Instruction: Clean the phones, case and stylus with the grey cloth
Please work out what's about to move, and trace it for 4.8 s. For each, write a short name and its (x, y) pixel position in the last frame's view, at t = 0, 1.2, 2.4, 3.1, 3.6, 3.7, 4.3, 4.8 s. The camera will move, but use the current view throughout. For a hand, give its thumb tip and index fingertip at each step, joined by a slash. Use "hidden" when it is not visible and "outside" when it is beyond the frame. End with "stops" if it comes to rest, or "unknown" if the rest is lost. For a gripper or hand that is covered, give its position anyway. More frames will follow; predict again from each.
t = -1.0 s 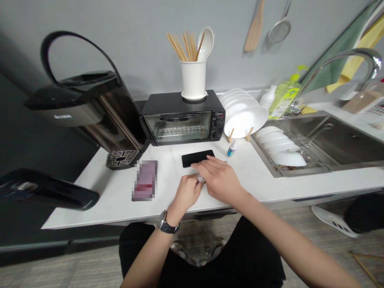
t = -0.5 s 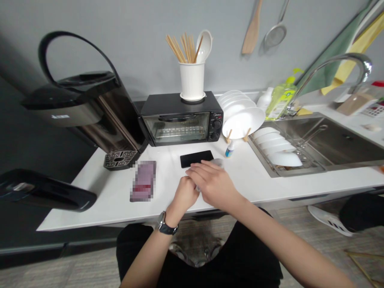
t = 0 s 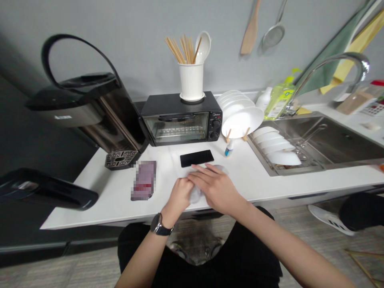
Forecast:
grey cloth: (197, 190) (215, 178) (209, 173) (220, 174) (196, 181) (195, 184) (209, 174) (206, 186)
translucent black-edged phone case: hidden (195, 185) (202, 181) (205, 180) (209, 177) (208, 177) (203, 181) (209, 178)
left hand: (190, 186)/(199, 185) (189, 195)/(186, 175) (195, 194)/(188, 167) (195, 194)/(184, 165) (190, 195)/(182, 167) (191, 196)/(183, 167) (194, 193)/(187, 167) (194, 194)/(187, 168)
right hand: (211, 186)/(192, 175) (215, 191)/(211, 178) (213, 182)/(208, 171) (226, 187)/(221, 173) (190, 202)/(187, 185) (197, 206)/(192, 189) (205, 182)/(204, 172) (212, 204)/(207, 186)

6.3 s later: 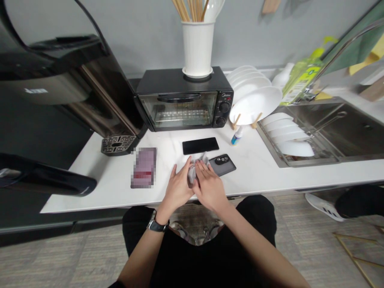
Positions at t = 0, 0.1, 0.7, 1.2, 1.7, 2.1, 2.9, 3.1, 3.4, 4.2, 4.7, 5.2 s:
grey cloth: (197, 166) (195, 168) (226, 164) (195, 169) (225, 169) (197, 168) (221, 159) (200, 163) (202, 178) (203, 161) (229, 163) (202, 165)
translucent black-edged phone case: (217, 166) (214, 168) (211, 169) (213, 168) (209, 168) (214, 165) (206, 169) (216, 166) (213, 168) (217, 166) (210, 169) (217, 168)
right hand: (197, 180)/(195, 165) (191, 189)/(189, 172) (228, 176)/(228, 161) (188, 191)/(187, 175) (223, 179)/(227, 162) (181, 191)/(188, 169) (208, 166)/(217, 153) (187, 175)/(196, 161) (198, 193)/(195, 175) (193, 171)/(198, 160) (221, 176)/(227, 159) (191, 179)/(193, 165)

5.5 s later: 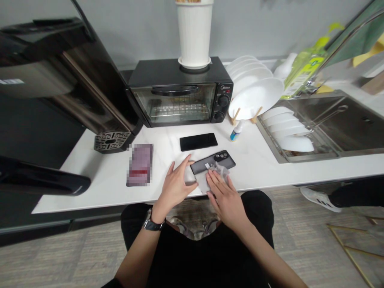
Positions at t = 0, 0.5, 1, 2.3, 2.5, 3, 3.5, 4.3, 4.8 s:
grey cloth: (213, 176) (222, 154) (204, 175) (218, 170) (231, 155) (219, 156) (198, 161) (231, 158) (197, 168)
translucent black-edged phone case: (212, 164) (202, 168) (215, 164) (211, 164) (210, 164) (203, 168) (213, 165) (209, 170) (214, 168)
left hand: (194, 181)/(192, 155) (196, 180)/(193, 155) (197, 182)/(191, 153) (198, 182)/(189, 152) (193, 178)/(192, 152) (204, 187)/(191, 158) (189, 184)/(185, 153) (199, 184)/(187, 151) (188, 182)/(186, 153)
right hand: (210, 192)/(206, 174) (201, 163)/(212, 152) (202, 196)/(200, 177) (214, 191)/(215, 173) (216, 178)/(224, 157) (208, 176)/(215, 159) (186, 186)/(189, 167) (225, 177)/(227, 162) (186, 192)/(183, 177)

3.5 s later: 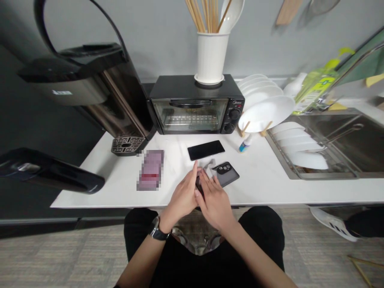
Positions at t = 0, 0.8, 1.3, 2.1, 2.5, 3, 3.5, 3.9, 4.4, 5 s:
grey cloth: (207, 170) (239, 170) (206, 177) (211, 169) (226, 164) (248, 173) (248, 184) (240, 178) (229, 170) (253, 175)
translucent black-edged phone case: (221, 175) (217, 180) (222, 178) (227, 176) (210, 180) (218, 178) (228, 170) (226, 168) (207, 152) (207, 152)
grey phone with black screen: (206, 150) (206, 150) (206, 150) (206, 150) (206, 150) (206, 150) (208, 149) (208, 146) (206, 171) (222, 182)
left hand: (196, 192)/(196, 162) (206, 194)/(197, 159) (195, 190)/(197, 161) (202, 191)/(199, 161) (207, 192)/(198, 160) (206, 190)/(209, 176) (202, 160)/(199, 158) (198, 155)/(197, 151) (195, 169)/(192, 179) (213, 198)/(211, 177)
right hand: (194, 194)/(198, 175) (233, 189)/(235, 173) (194, 200)/(192, 185) (199, 192)/(199, 174) (215, 184)/(216, 168) (257, 183)/(252, 179) (258, 185)/(252, 178) (236, 177)/(229, 169) (231, 160)/(219, 160) (258, 163)/(256, 170)

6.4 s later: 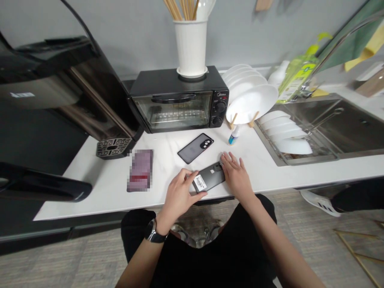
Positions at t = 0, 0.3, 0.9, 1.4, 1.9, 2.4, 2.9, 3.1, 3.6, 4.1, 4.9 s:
grey cloth: (223, 156) (192, 169) (227, 160) (195, 183) (226, 163) (197, 188) (211, 168) (193, 183) (228, 177) (195, 184) (193, 181)
grey phone with black screen: (209, 177) (212, 173) (210, 176) (213, 173) (211, 176) (210, 173) (207, 179) (216, 173) (211, 176) (218, 174) (214, 173)
left hand: (204, 193)/(200, 173) (187, 186)/(189, 165) (203, 192)/(199, 172) (193, 187)/(193, 169) (202, 193)/(199, 172) (196, 189)/(193, 168) (202, 192)/(198, 173) (196, 188)/(193, 172) (202, 193)/(198, 172) (196, 189)/(194, 175) (194, 188)/(192, 168)
right hand: (223, 167)/(218, 157) (191, 193)/(186, 177) (227, 171)/(222, 159) (199, 197)/(193, 182) (226, 170)/(221, 159) (206, 196)/(199, 183) (214, 172)/(210, 162) (198, 188)/(191, 179) (234, 178)/(229, 168) (196, 191)/(194, 179) (184, 203)/(190, 179)

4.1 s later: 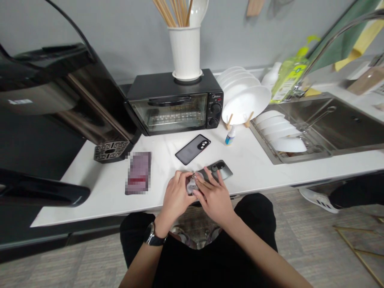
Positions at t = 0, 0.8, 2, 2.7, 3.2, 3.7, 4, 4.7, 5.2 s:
grey cloth: (193, 185) (190, 182) (211, 184) (192, 189) (220, 168) (204, 171) (192, 189) (192, 176) (219, 170)
grey phone with black screen: (215, 174) (211, 173) (208, 174) (211, 174) (207, 177) (203, 181) (210, 174) (212, 172) (206, 176)
left hand: (194, 190)/(191, 176) (192, 189)/(189, 169) (198, 193)/(194, 174) (196, 191)/(192, 171) (200, 193)/(196, 174) (199, 192)/(194, 172) (197, 191)/(188, 165) (195, 189)/(188, 163) (200, 192)/(188, 161)
right hand: (194, 192)/(191, 180) (182, 204)/(188, 179) (212, 200)/(214, 179) (186, 214)/(190, 187) (218, 178)/(225, 162) (204, 181)/(205, 167) (198, 205)/(195, 187) (192, 188)/(192, 172) (223, 181)/(224, 165)

